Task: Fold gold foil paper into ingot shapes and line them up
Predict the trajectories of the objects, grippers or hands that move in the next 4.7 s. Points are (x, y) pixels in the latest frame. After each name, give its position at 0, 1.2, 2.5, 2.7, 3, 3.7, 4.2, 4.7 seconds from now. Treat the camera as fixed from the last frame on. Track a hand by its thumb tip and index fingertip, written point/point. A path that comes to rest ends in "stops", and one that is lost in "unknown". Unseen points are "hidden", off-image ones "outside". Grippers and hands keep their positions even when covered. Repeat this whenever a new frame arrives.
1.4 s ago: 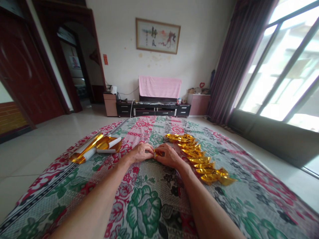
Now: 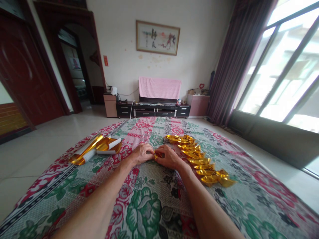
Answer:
left hand: (154, 156)/(154, 157) (154, 157)/(154, 158) (152, 154)/(153, 154) (152, 155)/(154, 155) (152, 154)/(155, 155) (151, 152)/(154, 150) (150, 148)/(154, 147) (152, 152)/(155, 151)
right hand: (156, 158)/(155, 157) (154, 157)/(156, 157) (156, 155)/(156, 154) (162, 150)/(157, 148) (160, 153)/(157, 147) (161, 152)/(158, 151) (164, 148)/(162, 147) (162, 151)/(158, 150)

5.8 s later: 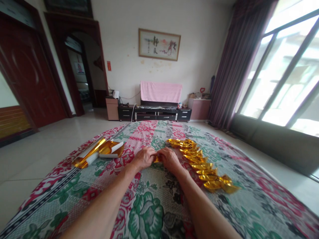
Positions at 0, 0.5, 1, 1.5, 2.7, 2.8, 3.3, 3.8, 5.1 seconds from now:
left hand: (154, 156)/(159, 157) (154, 157)/(160, 153) (154, 158)/(160, 153) (156, 157)/(158, 158) (160, 161)/(160, 161) (160, 161)/(160, 161) (155, 158)/(157, 159) stops
right hand: (162, 155)/(157, 156) (165, 154)/(164, 153) (166, 152)/(164, 148) (164, 155)/(160, 155) (163, 160)/(159, 159) (164, 160)/(160, 160) (166, 163)/(158, 161) (162, 162)/(156, 163) (161, 161)/(155, 159)

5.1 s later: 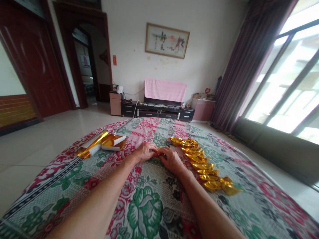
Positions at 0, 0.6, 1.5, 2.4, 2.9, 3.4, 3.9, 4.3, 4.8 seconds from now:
left hand: (157, 154)/(159, 155) (156, 153)/(159, 155) (154, 153)/(158, 149) (156, 153)/(158, 155) (156, 153)/(159, 153) (156, 154)/(162, 155) (155, 154)/(161, 150) (155, 152)/(158, 148) (154, 152)/(156, 157)

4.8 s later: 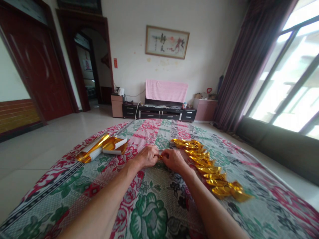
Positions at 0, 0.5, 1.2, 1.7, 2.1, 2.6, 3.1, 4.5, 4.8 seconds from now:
right hand: (165, 156)/(162, 157) (165, 157)/(162, 157) (166, 156)/(162, 157) (166, 156)/(162, 157) (166, 157)/(161, 156) (167, 158)/(160, 158) (162, 156)/(161, 159) (167, 152)/(164, 147) (167, 155)/(164, 152)

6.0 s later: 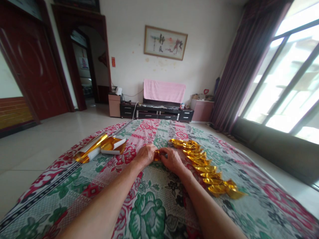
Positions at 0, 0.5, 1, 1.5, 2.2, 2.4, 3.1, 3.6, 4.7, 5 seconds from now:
left hand: (155, 151)/(157, 155) (152, 154)/(157, 157) (152, 156)/(158, 157) (151, 157)/(157, 157) (154, 157)/(158, 157) (151, 159)/(158, 158) (154, 157)/(157, 159) (152, 158)/(156, 158) (155, 158)/(157, 159) (156, 157)/(157, 158)
right hand: (163, 156)/(158, 153) (160, 155)/(157, 153) (160, 156)/(156, 155) (164, 158)/(156, 155) (162, 156)/(159, 156) (162, 157)/(158, 158) (159, 160)/(157, 159) (160, 160)/(157, 161) (161, 158)/(160, 157) (161, 159)/(159, 159)

